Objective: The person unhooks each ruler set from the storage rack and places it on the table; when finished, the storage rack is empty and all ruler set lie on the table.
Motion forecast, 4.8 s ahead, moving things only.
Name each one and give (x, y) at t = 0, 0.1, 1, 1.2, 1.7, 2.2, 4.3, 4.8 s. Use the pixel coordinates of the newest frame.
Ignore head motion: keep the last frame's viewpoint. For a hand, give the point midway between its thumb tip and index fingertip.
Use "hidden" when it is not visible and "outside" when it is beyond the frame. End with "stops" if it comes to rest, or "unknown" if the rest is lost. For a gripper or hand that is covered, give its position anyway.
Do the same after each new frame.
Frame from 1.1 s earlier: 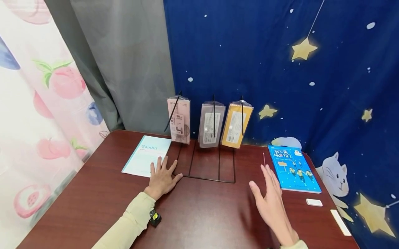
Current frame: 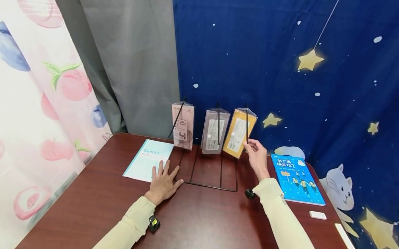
yellow ruler set: (239, 133) (239, 134) (241, 154) (241, 159) (240, 171) (241, 178) (293, 237) (293, 237)
right hand: (242, 141) (242, 142) (245, 161) (246, 167) (245, 180) (247, 187) (312, 248) (286, 202)

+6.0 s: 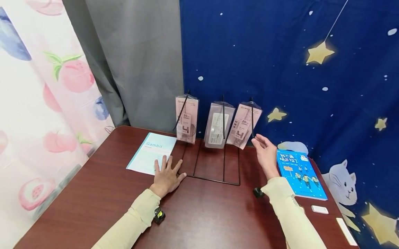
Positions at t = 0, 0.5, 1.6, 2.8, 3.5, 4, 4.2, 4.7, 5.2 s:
pink ruler set: (244, 126) (244, 126) (243, 131) (243, 140) (243, 149) (244, 155) (244, 158) (244, 164) (248, 170)
right hand: (252, 136) (249, 129) (248, 131) (249, 141) (249, 150) (250, 156) (250, 159) (251, 164) (256, 171)

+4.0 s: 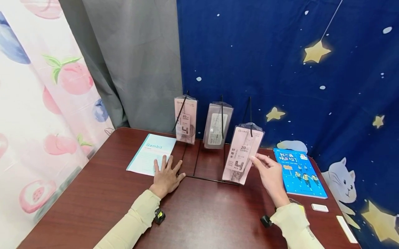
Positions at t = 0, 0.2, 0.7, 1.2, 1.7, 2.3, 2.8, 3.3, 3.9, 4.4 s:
pink ruler set: (243, 154) (243, 157) (244, 163) (248, 169) (258, 189) (267, 216) (269, 223) (268, 227) (263, 225) (263, 225)
right hand: (249, 155) (250, 158) (250, 164) (255, 170) (267, 186) (275, 213) (275, 225) (276, 229) (279, 228) (262, 183)

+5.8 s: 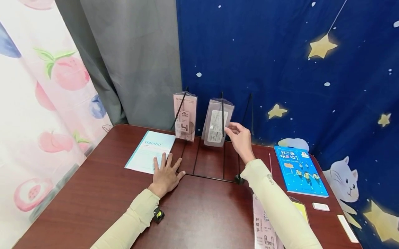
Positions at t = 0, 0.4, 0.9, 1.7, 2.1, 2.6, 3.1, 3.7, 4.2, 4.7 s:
translucent gray ruler set: (218, 123) (218, 122) (219, 126) (219, 137) (218, 143) (219, 154) (218, 161) (217, 167) (217, 171) (222, 196)
right hand: (222, 126) (221, 126) (223, 128) (223, 138) (223, 144) (225, 156) (224, 163) (225, 169) (225, 175) (230, 194)

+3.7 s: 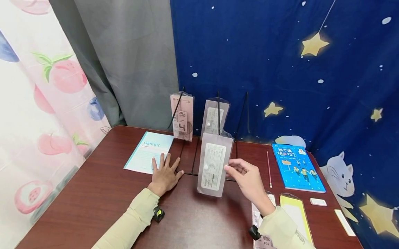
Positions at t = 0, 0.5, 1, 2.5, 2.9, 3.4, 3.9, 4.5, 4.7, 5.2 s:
translucent gray ruler set: (214, 165) (215, 169) (219, 194) (235, 220) stops
translucent gray ruler set: (215, 117) (215, 117) (215, 117) (215, 117) (215, 117) (215, 117) (215, 117) (215, 117) (206, 119) (206, 120)
right hand: (222, 167) (222, 172) (227, 192) (245, 218) (244, 216) (235, 185) (227, 149) (222, 119) (221, 117) (219, 120)

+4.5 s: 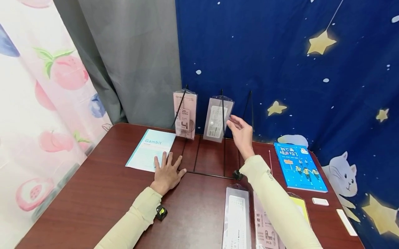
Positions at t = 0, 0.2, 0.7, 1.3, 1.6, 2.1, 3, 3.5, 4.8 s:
translucent gray ruler set: (218, 119) (218, 119) (218, 121) (218, 127) (217, 129) (216, 135) (216, 145) (215, 152) (215, 169)
right hand: (225, 118) (224, 116) (223, 119) (223, 124) (223, 126) (223, 133) (223, 143) (223, 149) (223, 167)

